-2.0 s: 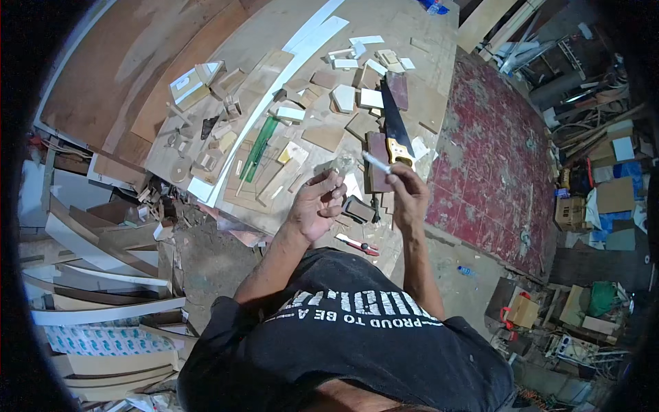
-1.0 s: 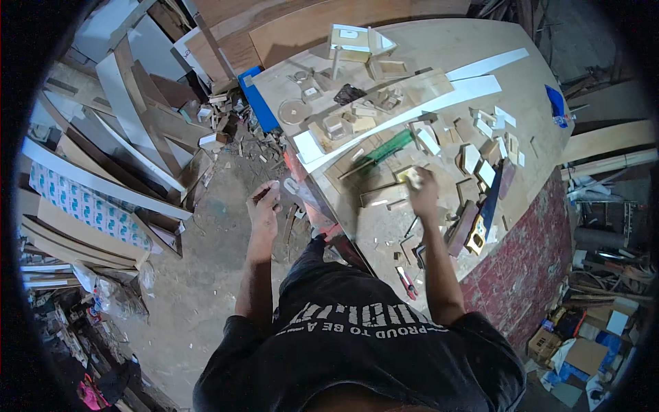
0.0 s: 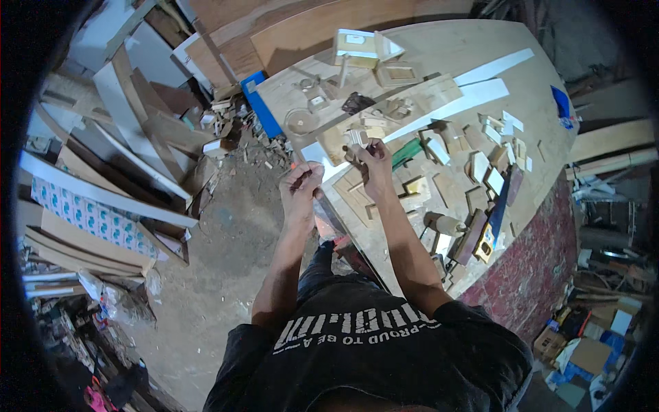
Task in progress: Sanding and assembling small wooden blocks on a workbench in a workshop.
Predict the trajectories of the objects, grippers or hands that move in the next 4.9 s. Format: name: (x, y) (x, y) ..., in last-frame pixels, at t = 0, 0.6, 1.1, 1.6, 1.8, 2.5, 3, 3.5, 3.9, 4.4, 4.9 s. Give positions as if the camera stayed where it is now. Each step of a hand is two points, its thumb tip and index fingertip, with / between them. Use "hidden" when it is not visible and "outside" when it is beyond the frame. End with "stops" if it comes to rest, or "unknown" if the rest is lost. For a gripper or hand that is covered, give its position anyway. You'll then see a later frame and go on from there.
small wooden toy car: (356, 144) (462, 235) (489, 272) (492, 274) (493, 273) (496, 272) (492, 270) (493, 271) (492, 270) (494, 272) (494, 275)
tiny wooden stick: hidden (450, 226) (482, 261) (482, 265) (483, 263) (484, 253) (482, 259) (483, 260) stops
left hand: (320, 170)/(319, 168) (450, 229)/(447, 223) (478, 264)/(478, 260) (480, 268)/(481, 263) (480, 266)/(481, 261) (481, 254)/(482, 248) (480, 260)/(480, 257) (481, 262)/(481, 258) (478, 262)/(480, 260) (482, 264)/(484, 260) (481, 265)/(487, 258)
right hand: (355, 149)/(362, 142) (477, 231)/(463, 209) (497, 269)/(492, 244) (495, 271)/(493, 248) (496, 271)/(495, 247) (501, 269)/(498, 246) (497, 267)/(493, 243) (496, 267)/(496, 245) (494, 268)/(494, 245) (497, 269)/(497, 246) (500, 272)/(494, 250)

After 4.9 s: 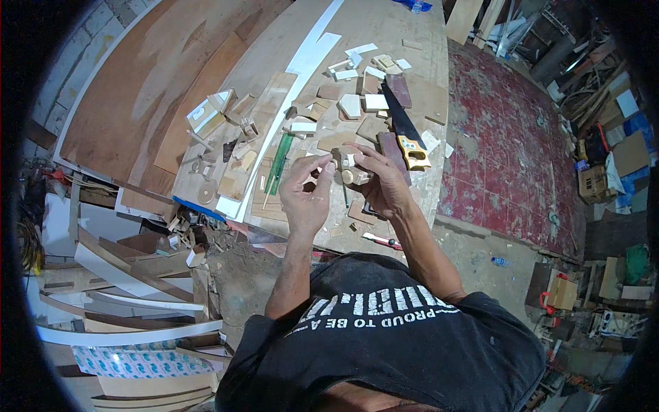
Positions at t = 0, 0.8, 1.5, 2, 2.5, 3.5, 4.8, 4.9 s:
tiny wooden stick: (334, 161) (339, 163) (336, 165) (341, 165) (345, 164) (354, 163) stops
left hand: (331, 167)/(329, 157) (334, 169)/(336, 165) (331, 168)/(334, 166) (336, 169)/(338, 164) (340, 189)/(334, 146) (344, 182)/(337, 152) stops
right hand: (359, 155)/(347, 146) (354, 158)/(349, 142) (350, 162)/(348, 144) (355, 161)/(351, 146) (358, 156)/(344, 155) (360, 169)/(363, 162) stops

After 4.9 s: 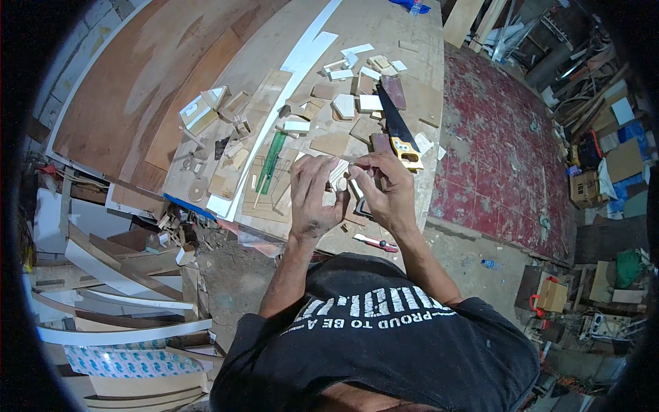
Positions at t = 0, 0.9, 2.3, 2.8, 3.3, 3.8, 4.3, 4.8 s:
small wooden toy car: (337, 173) (338, 176) (295, 179) (316, 180) (355, 186) (389, 194) (384, 189) (382, 184)
tiny wooden stick: (350, 164) (369, 159) (334, 176) (358, 175) (394, 183) (404, 183) (396, 179) (392, 173)
left hand: (337, 184)/(335, 158) (339, 188)/(330, 161) (293, 193)/(288, 166) (314, 192)/(307, 167) (351, 199)/(348, 171) (383, 204)/(393, 180) (377, 201)/(389, 176) (375, 198)/(385, 172)
right hand: (356, 172)/(359, 164) (376, 160)/(371, 159) (335, 182)/(336, 177) (359, 181)/(362, 178) (395, 193)/(396, 184) (406, 191)/(408, 185) (401, 184)/(399, 179) (399, 177)/(396, 172)

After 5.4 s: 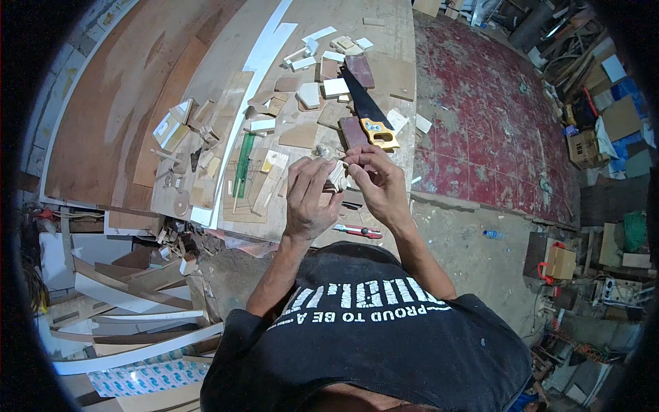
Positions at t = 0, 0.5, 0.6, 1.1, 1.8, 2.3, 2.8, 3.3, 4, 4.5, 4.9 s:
small wooden toy car: (336, 176) (305, 178) (289, 183) (267, 194) (231, 186) (245, 158) (267, 151) (220, 186) (204, 189) stops
tiny wooden stick: (345, 163) (374, 154) (387, 161) (382, 187) (366, 184) (275, 142) (304, 151) (329, 158) (320, 165) (330, 171) (334, 171)
left hand: (334, 191)/(333, 162) (307, 189)/(296, 170) (295, 192)/(284, 177) (275, 199)/(263, 191) (239, 188)/(227, 181) (250, 171)/(244, 157) (271, 164)/(265, 151) (231, 184)/(221, 177) (213, 198)/(204, 185) (211, 196)/(195, 186) (203, 209)/(185, 204)
right hand: (352, 168)/(348, 162) (382, 155)/(380, 154) (390, 163)/(388, 163) (382, 181)/(383, 185) (367, 180)/(367, 183) (283, 140)/(280, 141) (296, 139)/(293, 140) (341, 152)/(339, 152) (329, 164)/(327, 165) (337, 166)/(336, 168) (342, 167)/(340, 168)

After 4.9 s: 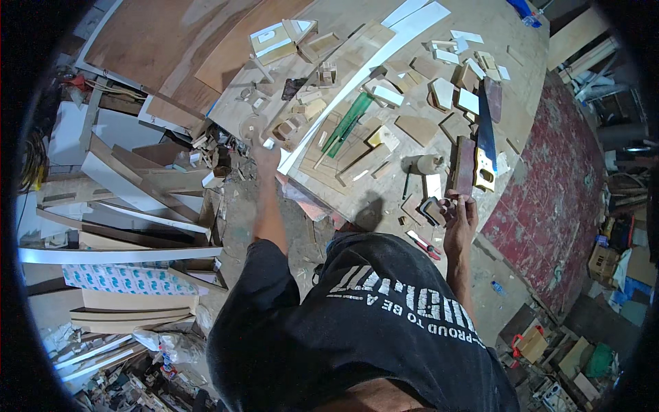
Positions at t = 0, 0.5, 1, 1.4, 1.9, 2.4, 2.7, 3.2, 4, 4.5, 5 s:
slim white glue dropper: (439, 162) (439, 162) (434, 159) (434, 152) (455, 163) (452, 173) (450, 173) (452, 177) (454, 177) (463, 181) (471, 184)
tiny wooden stick: (453, 196) (455, 202) (469, 206) (459, 174) (456, 174) (455, 186) hidden hidden (453, 193) (459, 193) (462, 192)
left hand: (278, 142)/(260, 129) (407, 163)/(405, 158) (432, 160)/(432, 152) (425, 146)/(423, 141) (434, 145)/(436, 138) (439, 150)/(444, 139) (440, 152)/(444, 140) (443, 152)/(446, 139) (442, 150)/(446, 137) (444, 157)/(453, 142) (451, 162)/(460, 147)
right hand: (463, 198)/(459, 197) (464, 200)/(459, 199) (476, 204)/(471, 204) (465, 179)/(461, 178) (459, 175)/(455, 175) (459, 188)/(456, 185) (455, 193)/(454, 189) (456, 201)/(456, 196) (453, 197)/(451, 202) (460, 194)/(461, 203) (463, 193)/(461, 199)

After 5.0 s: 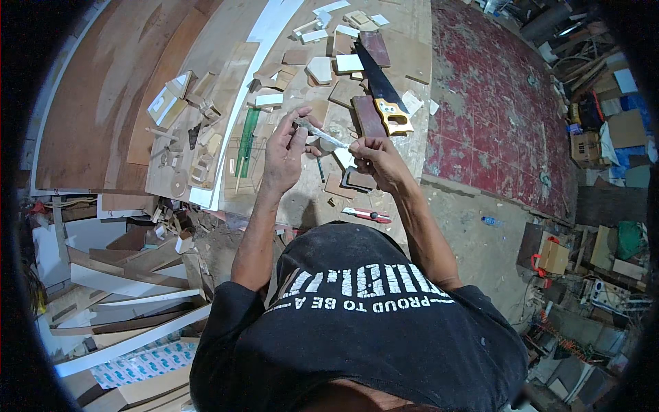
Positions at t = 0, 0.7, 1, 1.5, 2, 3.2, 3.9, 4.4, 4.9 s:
slim white glue dropper: (322, 135) (327, 134) (329, 135) (332, 140) (334, 141) (339, 143) (351, 141) (352, 144) (326, 136)
tiny wooden stick: (350, 147) (358, 137) (359, 135) (360, 134) (361, 134) (354, 137) (367, 135) (362, 139) (367, 141)
left hand: (305, 128)/(311, 109) (308, 135)/(310, 117) (311, 138)/(311, 120) (321, 146)/(321, 128) (324, 150)/(322, 132) (327, 156)/(325, 137) (331, 165)/(337, 153) (336, 166)/(341, 155) (316, 147)/(320, 134)
right hand: (351, 148)/(353, 154) (359, 137)/(356, 141) (361, 135)/(358, 139) (362, 133)/(358, 138) (362, 132)/(358, 137) (352, 137)/(349, 142) (367, 134)/(365, 141) (361, 139)/(361, 149) (369, 143)/(367, 148)

